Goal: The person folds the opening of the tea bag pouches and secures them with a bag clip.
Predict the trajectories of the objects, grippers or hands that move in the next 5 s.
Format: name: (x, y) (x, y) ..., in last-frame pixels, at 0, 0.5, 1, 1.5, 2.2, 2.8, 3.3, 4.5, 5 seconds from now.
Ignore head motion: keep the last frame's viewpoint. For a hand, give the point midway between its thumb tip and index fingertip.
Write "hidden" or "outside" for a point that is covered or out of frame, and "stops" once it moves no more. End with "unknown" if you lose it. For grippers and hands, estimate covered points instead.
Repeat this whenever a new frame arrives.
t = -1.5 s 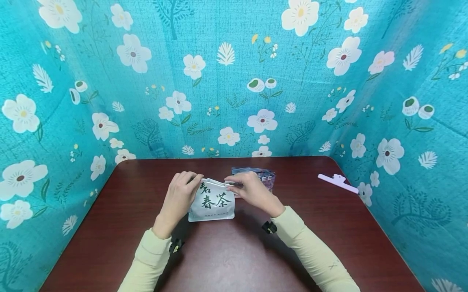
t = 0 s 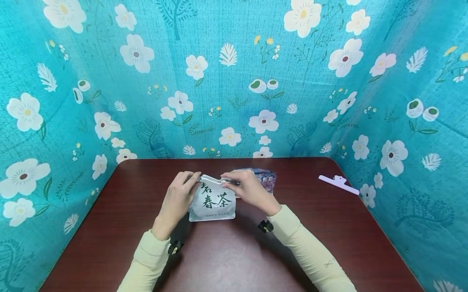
white tea pouch with green characters: (212, 200) (213, 200) (213, 200) (213, 199) (213, 200) (213, 200) (212, 200) (207, 190) (204, 182)
white bag clip: (215, 180) (215, 179) (215, 179) (215, 179) (215, 179) (213, 179) (209, 177) (200, 170) (199, 163)
left hand: (204, 179) (204, 178) (204, 178) (203, 177) (203, 177) (202, 177) (200, 180) (193, 171) (191, 163)
right hand: (224, 182) (222, 180) (221, 181) (221, 179) (221, 180) (219, 179) (212, 181) (205, 172) (202, 164)

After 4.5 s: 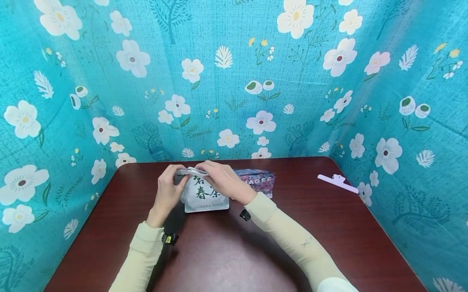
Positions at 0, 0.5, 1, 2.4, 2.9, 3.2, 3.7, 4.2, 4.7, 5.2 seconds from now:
white tea pouch with green characters: (204, 191) (201, 183) stops
white bag clip: (197, 172) (196, 165) (196, 164) (208, 164) stops
purple patterned CHAGEE tea pouch: (254, 183) (254, 183) (254, 183) (254, 183) (254, 183) (258, 184) (258, 183) (258, 184) (260, 193) (252, 202)
left hand: (191, 173) (189, 166) (190, 165) (221, 157) (246, 170) (250, 174) (250, 173) (251, 173) (253, 180) (245, 189)
right hand: (202, 174) (199, 166) (200, 165) (235, 161) (252, 170) (261, 173) (264, 174) (265, 174) (267, 180) (260, 190)

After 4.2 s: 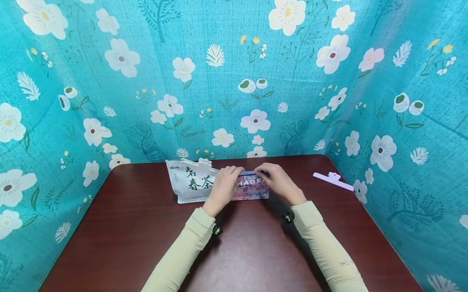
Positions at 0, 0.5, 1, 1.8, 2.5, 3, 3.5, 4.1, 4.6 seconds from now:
purple patterned CHAGEE tea pouch: (248, 185) (250, 195) (241, 203) (241, 205) (246, 207) stops
left hand: (245, 173) (247, 180) (239, 189) (241, 192) (253, 191) stops
right hand: (259, 173) (261, 179) (254, 190) (257, 195) stops

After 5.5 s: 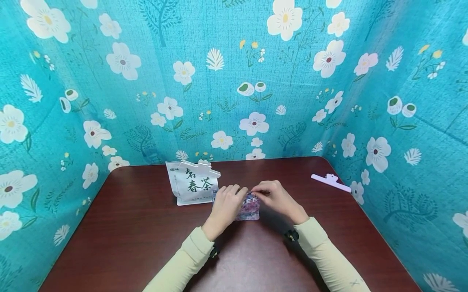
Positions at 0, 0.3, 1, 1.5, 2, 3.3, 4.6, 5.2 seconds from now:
left hand: (249, 192) (248, 192) (242, 193) (239, 193) stops
right hand: (256, 194) (255, 195) (255, 195) (255, 195) (255, 196) (252, 201) (248, 199) (244, 197)

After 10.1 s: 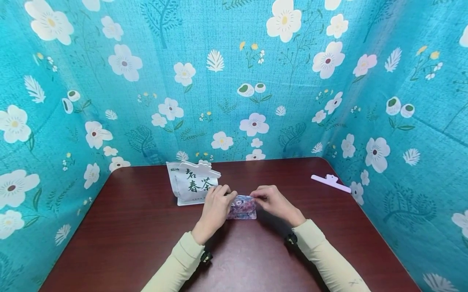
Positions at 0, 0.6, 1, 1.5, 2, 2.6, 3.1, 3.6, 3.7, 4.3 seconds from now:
right hand: (255, 200) (249, 199) (248, 198) (245, 197) (246, 198) (249, 198) (252, 197) (253, 199) (253, 199) (249, 198)

